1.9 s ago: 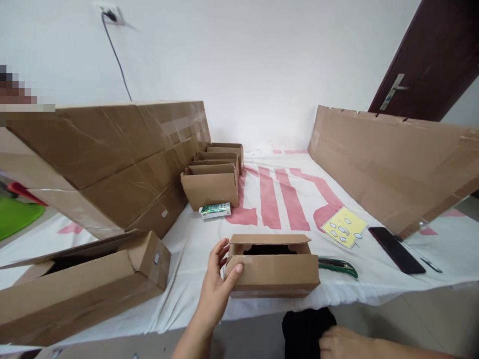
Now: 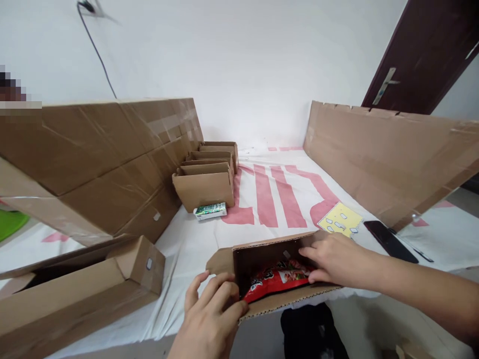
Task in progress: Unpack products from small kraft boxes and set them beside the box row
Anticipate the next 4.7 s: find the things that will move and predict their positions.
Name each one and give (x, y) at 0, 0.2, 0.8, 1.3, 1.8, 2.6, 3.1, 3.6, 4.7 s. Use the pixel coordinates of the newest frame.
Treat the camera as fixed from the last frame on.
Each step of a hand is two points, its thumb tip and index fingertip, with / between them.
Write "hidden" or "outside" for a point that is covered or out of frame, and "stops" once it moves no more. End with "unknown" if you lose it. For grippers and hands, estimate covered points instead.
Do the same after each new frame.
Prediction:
small kraft box: (275, 276) (274, 277) (273, 270) (229, 247) (212, 240) (212, 240) (212, 240) (212, 240) (211, 211)
red snack packet: (275, 281) (274, 282) (266, 277) (293, 208) (272, 277) (298, 174) (279, 252) (215, 248) (203, 241)
left hand: (238, 306)/(248, 304) (240, 309)/(248, 307) (241, 303)/(248, 304) (192, 268)/(196, 259) (253, 290)/(243, 252) (279, 173)/(275, 177) (260, 254)/(253, 246) unknown
right hand: (311, 280)/(306, 258) (306, 285)/(301, 264) (300, 257)/(297, 259) (332, 203)/(327, 208) (291, 260)/(290, 259) (306, 185)/(305, 175) (292, 262)/(287, 249) (237, 265)/(232, 243) (244, 256)/(237, 239)

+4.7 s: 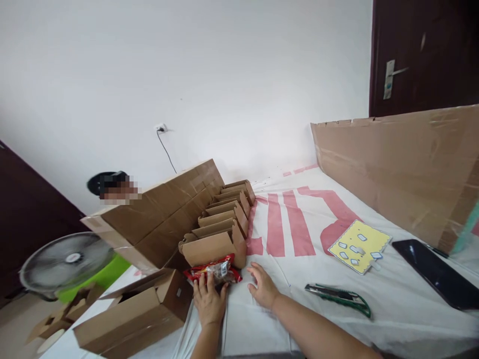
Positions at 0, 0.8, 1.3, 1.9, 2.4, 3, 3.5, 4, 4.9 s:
small kraft box: (213, 246) (215, 241) (216, 238) (220, 223) stops
red snack packet: (214, 273) (218, 268) (219, 266) (222, 246) stops
small kraft box: (138, 311) (138, 311) (138, 311) (138, 311) (138, 311) (215, 294) (233, 292) (227, 298) (233, 295)
green utility knife: (338, 298) (338, 298) (338, 298) (338, 298) (338, 298) (338, 298) (331, 286) (223, 273) (311, 265)
right hand: (251, 289)/(245, 270) (245, 299)/(243, 284) (244, 295)/(243, 284) (252, 296)/(243, 283) (251, 295)/(244, 285) (267, 283)/(267, 273) (339, 291)/(324, 277) (225, 274)/(218, 273) (316, 268)/(300, 261)

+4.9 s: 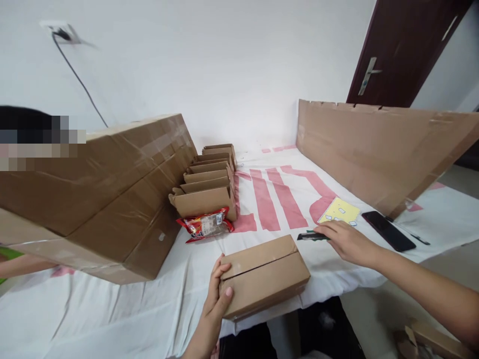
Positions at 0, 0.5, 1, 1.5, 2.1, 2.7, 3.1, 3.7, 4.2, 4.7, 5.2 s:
small kraft box: (264, 275) (284, 283) (283, 286) (284, 287) (287, 285) (292, 291) (304, 298) (302, 295) (302, 296) (293, 290) (274, 289)
purple tissue pack: hidden hidden hidden hidden hidden (286, 288) (286, 288) (286, 288) (285, 288) (293, 274) (280, 217)
green utility knife: (320, 235) (335, 254) stops
left hand: (230, 284)/(230, 267) (244, 285)/(245, 267) (244, 286)/(244, 266) (245, 286)/(245, 265) (245, 285)/(242, 262) (254, 310)/(254, 311) (273, 350)/(264, 340) (265, 348)/outside (266, 307)/(282, 272) (278, 284)/(287, 262) (276, 211)/(260, 192)
right hand: (329, 238)/(313, 233) (307, 237)/(298, 234) (261, 275)/(247, 276) (252, 269)/(246, 266) (334, 340)/(333, 350) (359, 330)/(354, 331) (335, 336)/(312, 301) (352, 317)/(352, 307) (344, 311)/(341, 308) (336, 299)/(337, 297) (317, 260)/(315, 233)

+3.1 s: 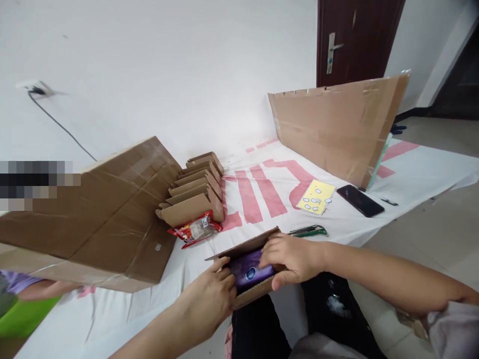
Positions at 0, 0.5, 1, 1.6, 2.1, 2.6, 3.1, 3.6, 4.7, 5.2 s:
small kraft box: (251, 269) (255, 269) (254, 269) (252, 266) (233, 268) (233, 268) (233, 268) (224, 262) (219, 252) (210, 243)
purple tissue pack: (251, 269) (251, 269) (257, 268) (258, 254) (228, 209) (225, 180) (305, 232) (266, 295) (247, 277) (236, 274)
left hand: (236, 314)/(230, 308) (229, 313)/(220, 323) (237, 285)/(254, 256) (241, 264)/(253, 246) (212, 205)/(208, 192) (222, 182)/(214, 167) (186, 293)/(191, 267) (224, 293)/(228, 287) unknown
right hand: (269, 291)/(264, 272) (301, 278)/(303, 270) (298, 275)/(295, 273) (294, 268)/(294, 265) (265, 238)/(266, 216) (223, 183)/(230, 177) (311, 223)/(300, 217) (280, 319)/(270, 258) (252, 286)/(258, 251) (257, 243)/(258, 239)

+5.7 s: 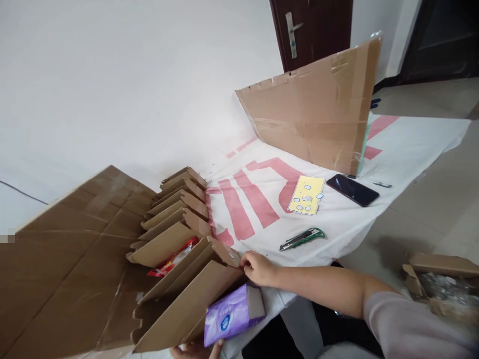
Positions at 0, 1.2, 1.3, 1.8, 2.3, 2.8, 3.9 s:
small kraft box: (191, 296) (192, 290) (193, 290) (195, 288) (198, 286) (199, 283) (177, 296)
purple tissue pack: (234, 313) (234, 313) (234, 313) (234, 313) (234, 313) (234, 314) (207, 333)
small white label sticker: hidden (231, 244) (233, 241) (267, 210) (275, 210) (283, 210) (283, 210)
right hand: (246, 269)/(240, 267) (226, 245)/(227, 242) (226, 245)/(227, 241) (264, 211)/(265, 207) (305, 190)/(309, 185) (264, 227)/(258, 227) (244, 277)/(236, 276)

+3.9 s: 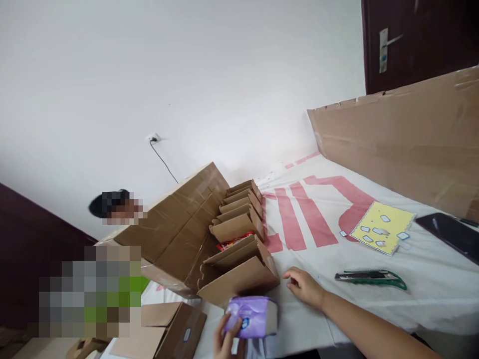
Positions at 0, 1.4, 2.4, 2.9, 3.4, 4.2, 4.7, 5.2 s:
small kraft box: (238, 271) (233, 234) stops
purple tissue pack: (251, 317) (230, 260) stops
green utility knife: (371, 279) (371, 279) (371, 279) (371, 279) (374, 276) (371, 280) (375, 280) (288, 277)
small kraft box: (161, 331) (161, 331) (161, 339) (206, 331) (225, 317) (297, 297) (300, 296) (299, 302)
left hand: (237, 331)/(240, 321) (240, 260)/(226, 254) (148, 304)/(149, 306) (185, 319)/(191, 307) (189, 337)/(205, 312) (263, 302)/(260, 278) (260, 302)/(261, 280) (259, 303)/(262, 283)
right hand: (290, 286)/(282, 280) (291, 287)/(285, 282) (290, 284)/(286, 285) (289, 283)/(284, 283) (334, 277)/(328, 271) (353, 278)/(345, 267) (357, 275)/(351, 270) (281, 281)/(271, 278)

